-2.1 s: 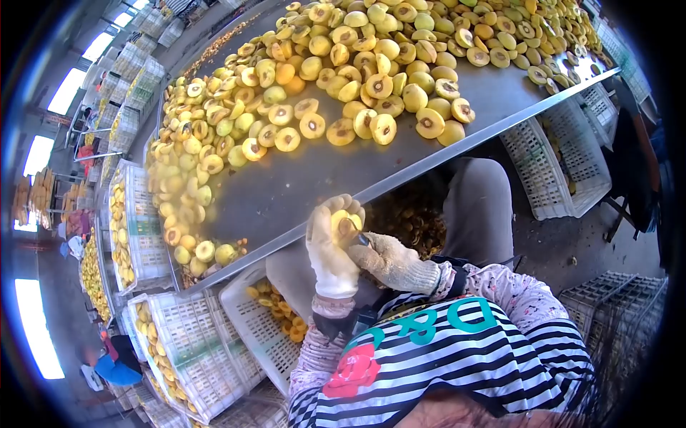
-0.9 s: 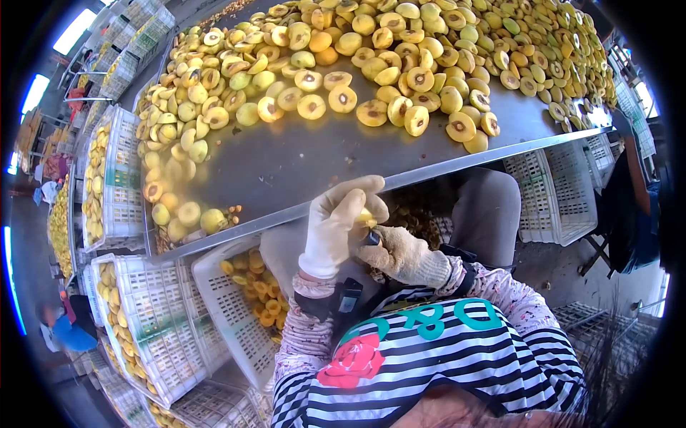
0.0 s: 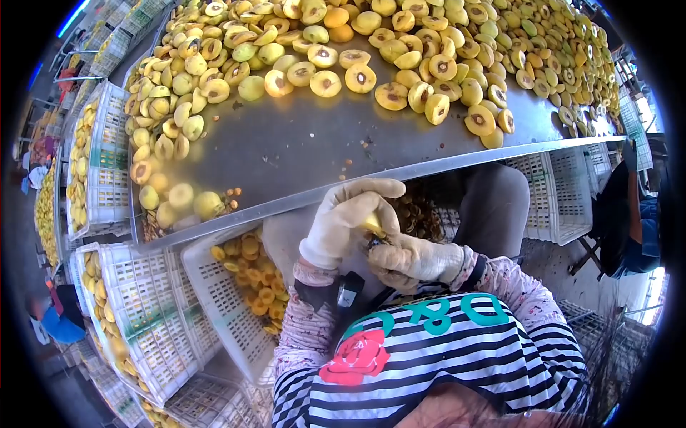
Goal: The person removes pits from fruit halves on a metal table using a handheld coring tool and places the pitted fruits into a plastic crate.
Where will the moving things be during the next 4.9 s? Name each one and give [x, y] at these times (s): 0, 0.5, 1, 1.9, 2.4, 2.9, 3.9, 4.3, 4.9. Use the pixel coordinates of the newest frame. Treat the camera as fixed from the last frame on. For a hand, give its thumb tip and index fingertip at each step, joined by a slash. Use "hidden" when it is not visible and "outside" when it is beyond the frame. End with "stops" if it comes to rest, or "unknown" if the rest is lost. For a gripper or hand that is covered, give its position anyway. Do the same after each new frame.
metal coring tool: [374, 241] [396, 220] [470, 184] [390, 233] [409, 228] [447, 192] [429, 196] [391, 220] [392, 219]
yellow peach half: [391, 96] [391, 96] [396, 92] [390, 215] [359, 211] hidden hidden hidden hidden
yellow peach half: [436, 108] [436, 108] [436, 108] [436, 108] [436, 108] [436, 108] [400, 200] [374, 211] [380, 202]
left hand: [371, 195]/[397, 185] [277, 238]/[278, 223] [405, 97]/[410, 74] [385, 191]/[405, 202] [341, 177]/[373, 186] [421, 135]/[418, 118] [407, 191]/[406, 163] [357, 195]/[382, 181] [366, 168]/[388, 174]
right hand: [371, 250]/[383, 271] [405, 226]/[409, 261] [465, 201]/[466, 224] [380, 249]/[376, 246] [424, 225]/[426, 265] [447, 206]/[446, 234] [428, 207]/[414, 222] [385, 233]/[378, 240] [387, 233]/[378, 233]

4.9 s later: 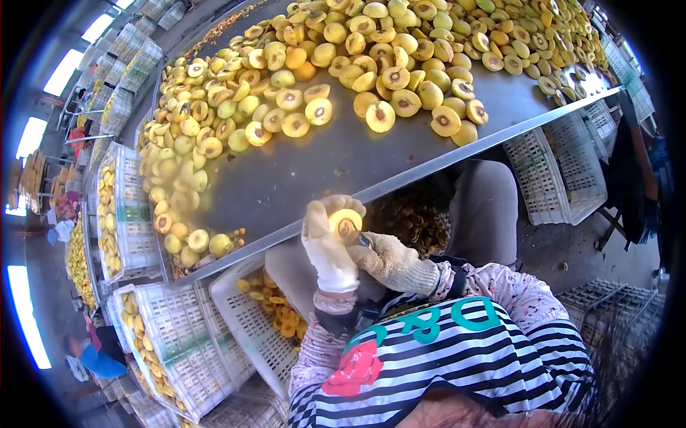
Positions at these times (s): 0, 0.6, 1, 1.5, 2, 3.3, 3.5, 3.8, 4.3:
metal coring tool: [358, 238] [374, 246] [367, 257] [360, 229] [380, 216] [362, 243] [365, 248] [367, 252] [373, 252]
yellow peach half: [345, 225] [366, 223] [364, 242] [331, 238] hidden hidden hidden hidden hidden
yellow peach half: [318, 111] [318, 111] [318, 111] [318, 111] [318, 111] [349, 228] [352, 231] [356, 236] [366, 234]
left hand: [315, 201]/[341, 201] [360, 220]/[367, 192] [359, 222]/[387, 207] [300, 216]/[314, 198] [258, 168]/[262, 159] [325, 209]/[339, 201] [343, 218]/[351, 203] [350, 216]/[363, 201] [347, 205]/[361, 184]
right hand: [349, 251]/[352, 251] [367, 262]/[368, 275] [365, 272]/[384, 285] [379, 231]/[385, 267] [386, 229]/[393, 257] [351, 258]/[357, 258] [354, 258]/[361, 252] [359, 267]/[370, 256] [365, 258]/[377, 274]

